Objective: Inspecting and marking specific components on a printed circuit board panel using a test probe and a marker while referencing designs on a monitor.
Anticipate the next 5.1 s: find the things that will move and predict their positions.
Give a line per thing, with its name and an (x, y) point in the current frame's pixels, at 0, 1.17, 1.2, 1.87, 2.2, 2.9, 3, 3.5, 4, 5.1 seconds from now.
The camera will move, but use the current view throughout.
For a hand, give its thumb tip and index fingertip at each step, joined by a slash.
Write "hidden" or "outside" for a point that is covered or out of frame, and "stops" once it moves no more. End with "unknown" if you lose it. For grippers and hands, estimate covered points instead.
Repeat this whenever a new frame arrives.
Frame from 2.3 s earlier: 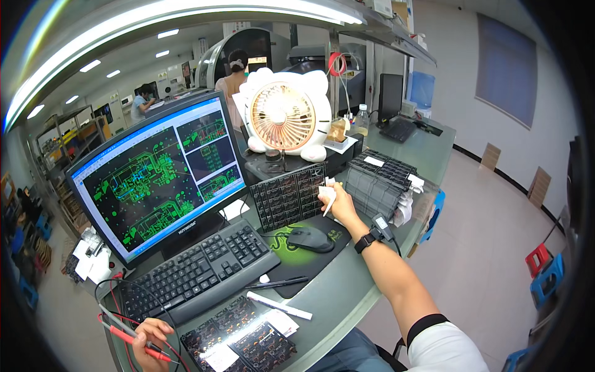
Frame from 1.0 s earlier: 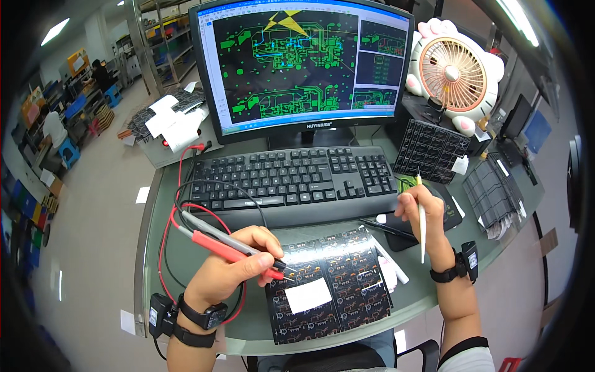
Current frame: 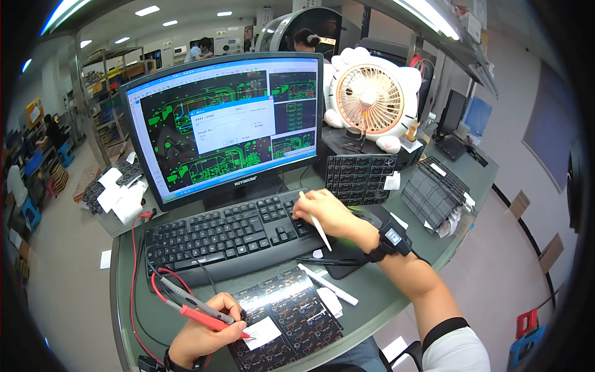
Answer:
red test probe: (210, 322) (215, 317) (215, 317) (178, 287) (178, 285) (171, 288) (172, 287) (172, 289) (171, 288) (165, 298)
gray test probe: (206, 308) (205, 300) (204, 300) (172, 280) (170, 277) (167, 280) (167, 279) (168, 280) (166, 279) (154, 284)
white-handled craft knife: (316, 223) (337, 226) (339, 223) (314, 276) (314, 273) (318, 263) (319, 263) (325, 265) (322, 263) (290, 277)
black circuit board panel: (284, 321) (284, 321) (284, 321) (278, 321) (279, 320) (279, 314) (279, 316) (278, 316) (278, 314) (207, 288)
white paper label: (261, 333) (261, 333) (261, 333) (261, 333) (261, 333) (261, 333) (261, 333) (261, 333) (261, 333) (171, 267)
left hand: (246, 325)/(235, 320) (249, 322)/(240, 318) (247, 321)/(239, 318) (185, 269)/(207, 272) (182, 268)/(203, 270) (174, 267)/(200, 267) (175, 266)/(201, 267) (179, 267)/(201, 269) (175, 267)/(199, 272) (147, 274)/(189, 272)
right hand: (301, 213)/(302, 210) (320, 214)/(325, 214) (323, 210)/(329, 212) (294, 295)/(288, 269) (295, 294)/(289, 271) (296, 275)/(292, 260) (297, 274)/(293, 260) (300, 273)/(297, 258) (298, 272)/(294, 258) (256, 282)/(253, 273)

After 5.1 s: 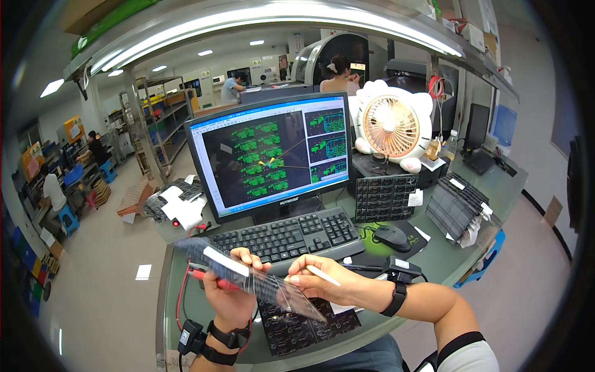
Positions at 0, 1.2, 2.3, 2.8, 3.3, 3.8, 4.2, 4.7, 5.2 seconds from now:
red test probe: (219, 282) (259, 274) (272, 283) (277, 277) (281, 289) (280, 287) (282, 289) stops
gray test probe: (212, 271) (340, 261) (356, 274) (358, 274) (358, 275) (359, 276) (357, 283) stops
white-handled craft knife: (321, 273) (363, 248) (354, 278) (355, 280) (354, 280) (359, 280) stops
black circuit board panel: (253, 279) (296, 313) stops
left hand: (208, 263)/(242, 263) (286, 278)/(281, 303) (299, 293)/(301, 298) (302, 299)/(290, 295) (301, 308)/(294, 300) (300, 302)/(297, 296) (302, 305)/(299, 295) (303, 307)/(297, 297) unknown
right hand: (293, 275)/(291, 270) (340, 250)/(340, 255) (328, 293)/(338, 286) (329, 294)/(338, 288) (329, 295)/(338, 287) (333, 295)/(343, 288) (329, 301)/(341, 292) (330, 295)/(342, 289) (329, 296)/(341, 289)

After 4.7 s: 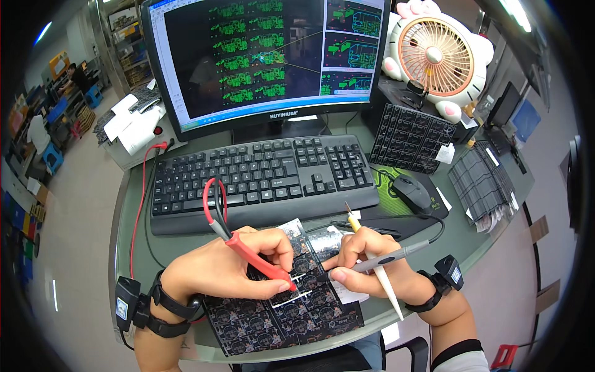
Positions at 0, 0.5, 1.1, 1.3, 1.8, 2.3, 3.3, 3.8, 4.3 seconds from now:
red test probe: (260, 262) (261, 262) (261, 262) (261, 262) (262, 263) (266, 273) (268, 272) (269, 278) (272, 283)
gray test probe: (379, 261) (376, 261) (377, 265) (376, 263) (377, 263) (374, 269) (370, 270) (367, 273) (372, 259)
white-handled craft knife: (376, 266) (373, 265) (373, 267) (373, 266) (374, 267) (370, 272) (367, 273) (362, 279) (367, 272)
right hand: (330, 276)/(349, 267) (327, 276)/(346, 267) (328, 278)/(347, 270) (328, 277)/(347, 270) (328, 277)/(347, 269) (325, 282)/(344, 273) (322, 282)/(340, 275) (320, 282)/(336, 274) (322, 277)/(338, 264)

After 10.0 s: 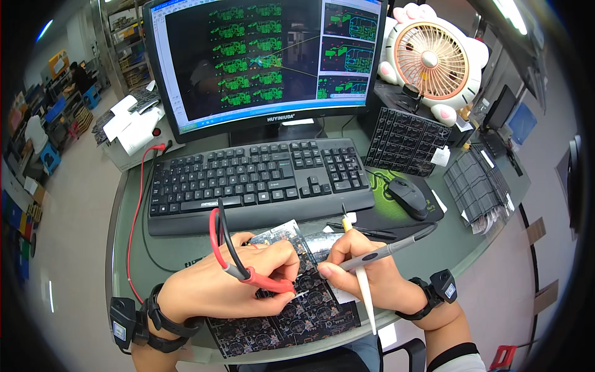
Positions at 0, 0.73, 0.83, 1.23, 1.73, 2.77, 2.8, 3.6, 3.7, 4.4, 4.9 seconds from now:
red test probe: (266, 282) (266, 282) (266, 282) (266, 281) (262, 267) (216, 245) (226, 251) (231, 280) (233, 279) (186, 259) (176, 249)
gray test probe: (373, 256) (372, 258) (375, 255) (375, 253) (360, 224) (218, 205) (228, 220) (243, 258) (245, 256) (192, 232) (179, 220)
white-handled craft knife: (361, 273) (360, 274) (362, 274) (363, 273) (376, 258) (415, 253) (416, 252) (351, 272) (346, 280) (407, 226) (386, 215)
white paint marker: hidden hidden hidden hidden hidden (399, 214) (406, 218) (350, 248) (344, 256) (403, 207) (387, 202)
small white marker cap: hidden hidden hidden hidden hidden (380, 265) (369, 267) (266, 283) (268, 282) (214, 250) (205, 241)
black circuit board panel: (275, 294) (275, 294) (275, 294) (275, 294) (275, 294) (275, 294) (275, 294) (275, 294) (275, 294) (276, 292) (265, 283)
left hand: (289, 301)/(282, 284) (290, 301)/(283, 283) (288, 301)/(282, 282) (288, 301)/(282, 282) (299, 298)/(305, 269) (248, 232)/(277, 286) (257, 242)/(296, 289) (266, 300)/(268, 323) (268, 296)/(271, 322) (213, 261)/(226, 283) (198, 250)/(218, 278)
right hand: (318, 271)/(337, 266) (316, 273)/(337, 267) (319, 269)/(339, 264) (319, 268)/(338, 263) (319, 252)/(337, 243) (377, 253)/(388, 245) (373, 256)/(382, 247) (311, 277)/(325, 266) (310, 279)/(324, 268) (371, 201)/(358, 201) (365, 194)/(353, 196)

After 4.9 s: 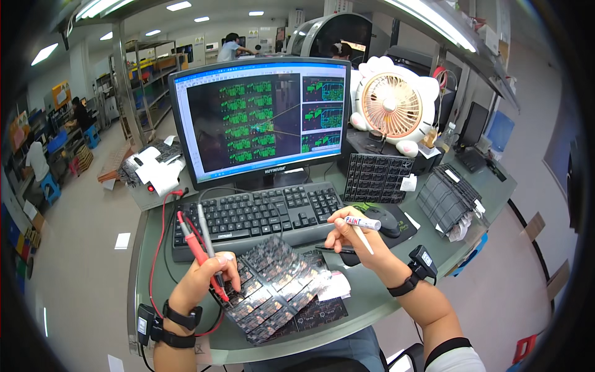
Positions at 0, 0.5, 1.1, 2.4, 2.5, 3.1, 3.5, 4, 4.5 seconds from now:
red test probe: (205, 263) (210, 281) (220, 281) (240, 293) (241, 295) (229, 285) (242, 293) stops
gray test probe: (207, 242) (206, 257) (214, 259) (241, 270) (242, 271) (234, 262) (247, 267) (249, 269) (253, 268)
white-handled craft knife: (359, 232) (306, 252) (317, 241) (326, 287) (333, 281) (315, 279) (366, 275) (326, 306) (344, 286)
white paint marker: (358, 222) (302, 251) (308, 239) (317, 281) (323, 275) (305, 274) (361, 261) (320, 297) (337, 271)
small white marker cap: (227, 257) (235, 261) (248, 261) (270, 278) (270, 280) (262, 273) (270, 283) stops
black circuit board panel: (271, 288) (276, 282) (312, 287) (297, 291) stops
white paper label: hidden hidden (310, 286) (302, 300) (305, 295) (297, 287) stops
left hand: (222, 262)/(236, 286) (208, 262)/(239, 294) (217, 262)/(258, 291) (266, 294)/(266, 304) (264, 294)/(265, 304) (249, 281)/(252, 302) (263, 293)/(262, 308) (267, 295)/(265, 315) (269, 296)/(266, 317)
right hand: (340, 218)/(332, 221) (277, 243)/(272, 235) (297, 243)/(297, 239) (299, 295)/(305, 278) (302, 290)/(308, 272) (296, 288)/(294, 274) (327, 272)/(318, 262) (294, 311)/(307, 301) (307, 290)/(315, 281)

